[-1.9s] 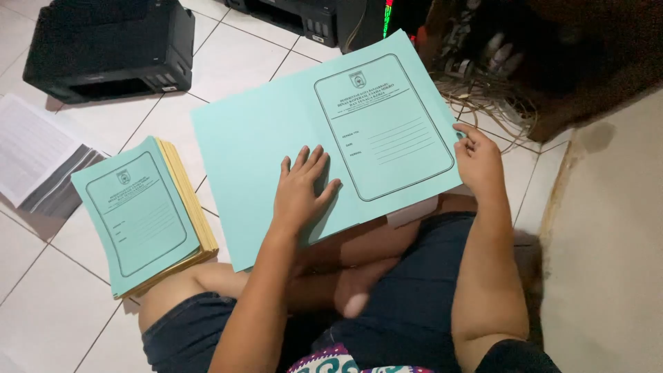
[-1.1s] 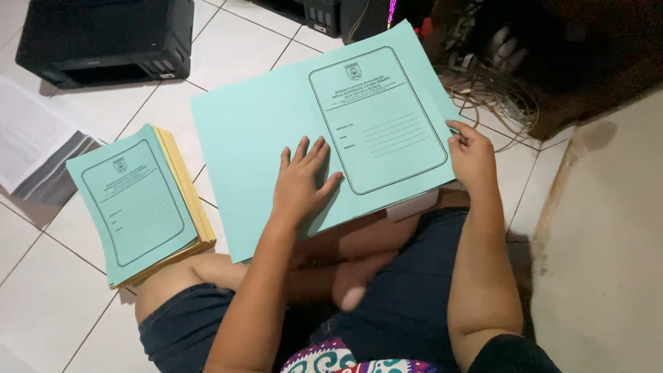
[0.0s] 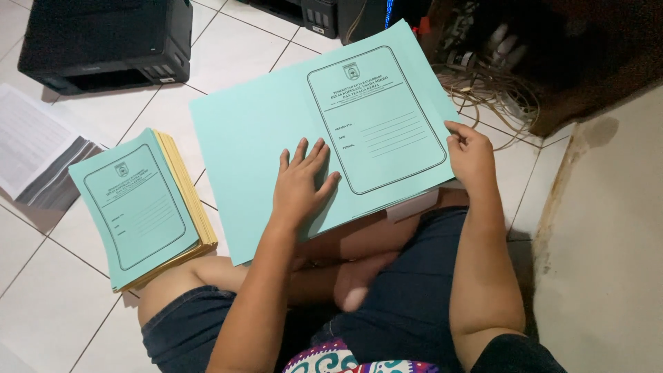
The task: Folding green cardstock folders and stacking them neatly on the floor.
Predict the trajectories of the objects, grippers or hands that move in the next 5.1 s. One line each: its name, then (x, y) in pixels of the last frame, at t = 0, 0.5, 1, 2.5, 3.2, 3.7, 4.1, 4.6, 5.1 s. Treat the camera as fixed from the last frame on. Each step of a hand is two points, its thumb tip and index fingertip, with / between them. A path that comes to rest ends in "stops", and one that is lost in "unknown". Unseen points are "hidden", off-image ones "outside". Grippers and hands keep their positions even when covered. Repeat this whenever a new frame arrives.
green printed cardstock folder: (376, 120) (375, 119) (374, 122) (377, 123) (376, 124) (378, 117) (316, 138) (315, 146) (306, 147)
left hand: (340, 174)/(328, 146) (339, 174)/(327, 147) (339, 174)/(326, 148) (343, 176)/(328, 148) (343, 178)/(330, 150) (335, 173)/(329, 150) (308, 197)/(301, 156) (276, 149)/(272, 123) (301, 146)/(300, 121)
right hand: (451, 139)/(446, 124) (453, 139)/(448, 126) (451, 140)/(447, 127) (455, 138)/(450, 123) (443, 135)/(444, 121) (430, 131)/(418, 129) (323, 192)/(319, 156) (322, 189)/(313, 161) (312, 162)/(305, 133)

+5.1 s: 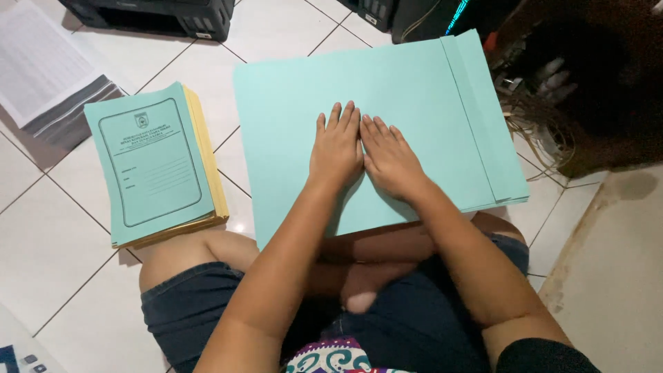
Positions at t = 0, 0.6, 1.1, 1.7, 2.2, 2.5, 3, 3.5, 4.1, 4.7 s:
green printed cardstock folder: (360, 140) (354, 143) (358, 141) (341, 149) (348, 145) (352, 138) (353, 142) (355, 146) (386, 129) (409, 110)
left hand: (356, 137)/(359, 112) (356, 137)/(351, 112) (362, 140)/(354, 116) (366, 141)/(361, 114) (370, 192)/(358, 141) (320, 258)/(302, 180) (305, 215)/(254, 163) (297, 171)/(255, 152) (295, 165)/(250, 144) (281, 161)/(247, 139)
right hand: (364, 156)/(362, 125) (361, 96)/(366, 71) (447, 127)/(461, 106) (429, 44)/(438, 26) (454, 75)/(466, 52) (472, 103)/(485, 84) (506, 143)/(515, 128) (486, 142)/(508, 125) (343, 112)/(351, 84) (333, 150)/(347, 122)

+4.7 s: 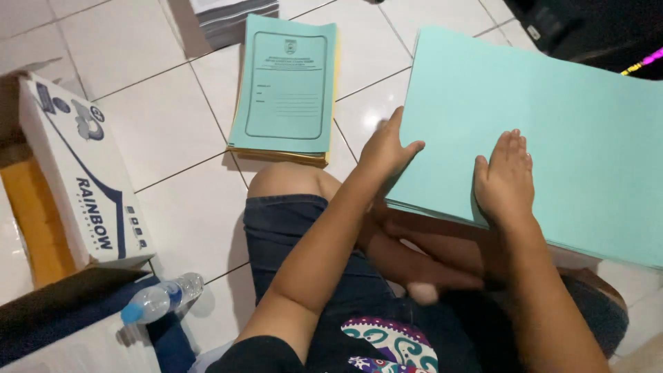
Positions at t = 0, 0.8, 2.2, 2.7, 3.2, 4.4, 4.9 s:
green printed cardstock folder: (539, 150) (529, 166) (529, 166) (529, 166) hidden hidden hidden
green printed cardstock folder: (286, 86) (282, 87) (355, 5) outside (619, 174) (618, 179) (619, 183)
left hand: (425, 145)/(399, 109) (243, 114)/(231, 115) (277, 91)/(274, 65) (549, 173)/(571, 149) (550, 189)/(547, 152) (557, 201)/(556, 156) (545, 200)/(556, 159)
right hand: (482, 158)/(506, 137) (297, 134)/(327, 119) (429, 127)/(446, 93) outside outside outside outside

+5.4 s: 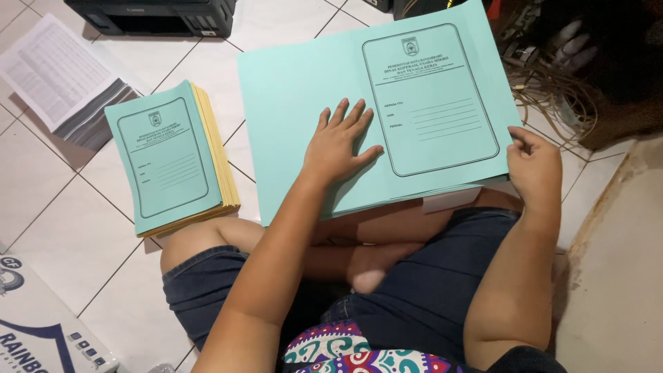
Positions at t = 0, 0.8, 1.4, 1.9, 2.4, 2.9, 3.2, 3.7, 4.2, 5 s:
green printed cardstock folder: (429, 100) (428, 103) (428, 103) (426, 103) (426, 103) (427, 103) (422, 97) (418, 97) (359, 116) (360, 117)
left hand: (380, 149)/(368, 111) (383, 151)/(371, 114) (384, 151)/(372, 113) (384, 151)/(372, 113) (383, 151)/(371, 114) (382, 150)/(372, 114) (382, 151)/(372, 114) (373, 140)/(371, 112) (163, 129)/(186, 105) (336, 118)/(336, 91)
right hand: (514, 151)/(511, 132) (507, 147)/(509, 128) (490, 144)/(516, 129) (491, 146)/(509, 142) (493, 141)/(509, 130) (500, 140)/(504, 117) (522, 122)/(493, 126) (384, 148)/(393, 127) (355, 170)/(361, 139) (353, 139)/(355, 106)

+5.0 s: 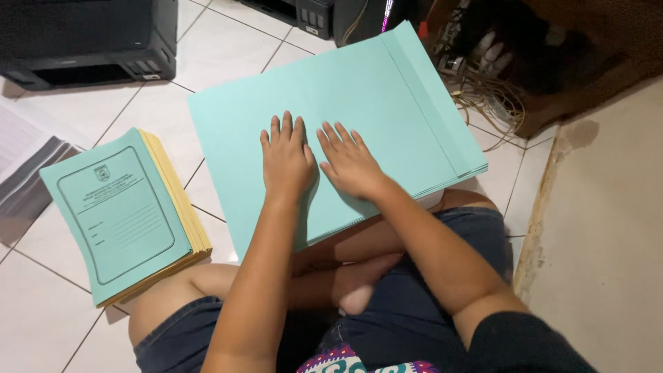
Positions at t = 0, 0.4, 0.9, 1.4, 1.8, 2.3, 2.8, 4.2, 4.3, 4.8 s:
green printed cardstock folder: (326, 143) (319, 145) (322, 148) (328, 151) (330, 147) (326, 149) (319, 148) (339, 151) (339, 149) (331, 149)
left hand: (304, 146)/(300, 120) (301, 145)/(295, 120) (308, 143)/(294, 122) (331, 149)/(296, 122) (330, 146)/(296, 121) (340, 157)/(323, 127) (336, 154)/(319, 124) (345, 171)/(334, 146) (337, 153)/(323, 129) (315, 76)/(302, 64)
right hand: (323, 164)/(320, 133) (288, 95)/(290, 71) (299, 100)/(301, 76) (379, 144)/(386, 119) (406, 132)/(418, 109) (408, 118)/(417, 95) (413, 121)/(419, 95) (406, 108)/(419, 84) stops

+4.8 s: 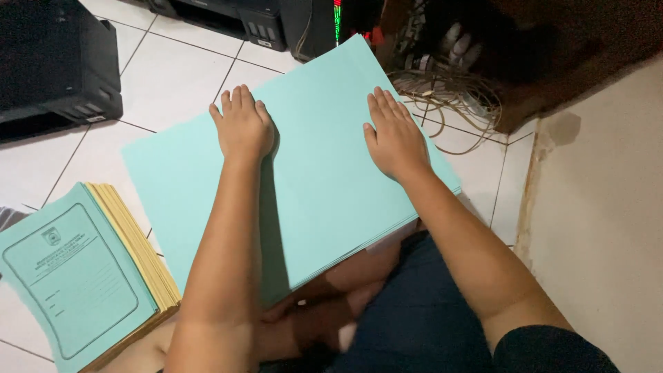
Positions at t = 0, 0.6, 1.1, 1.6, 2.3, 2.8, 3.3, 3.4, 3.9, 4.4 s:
left hand: (259, 101)/(245, 88) (311, 196)/(286, 165) (293, 215)/(287, 185) (278, 209)/(261, 181) (276, 213)/(258, 187) (306, 205)/(295, 177) (268, 118)/(252, 100) (262, 106)/(248, 90) (293, 184)/(279, 156) (297, 204)/(278, 176)
right hand: (365, 125)/(372, 97) (367, 126)/(371, 99) (325, 184)/(329, 146) (263, 160)/(250, 132) (343, 94)/(358, 63) (355, 123)/(371, 93) (357, 123)/(373, 91) (356, 123)/(373, 89) (352, 123)/(370, 91) (343, 156)/(358, 122)

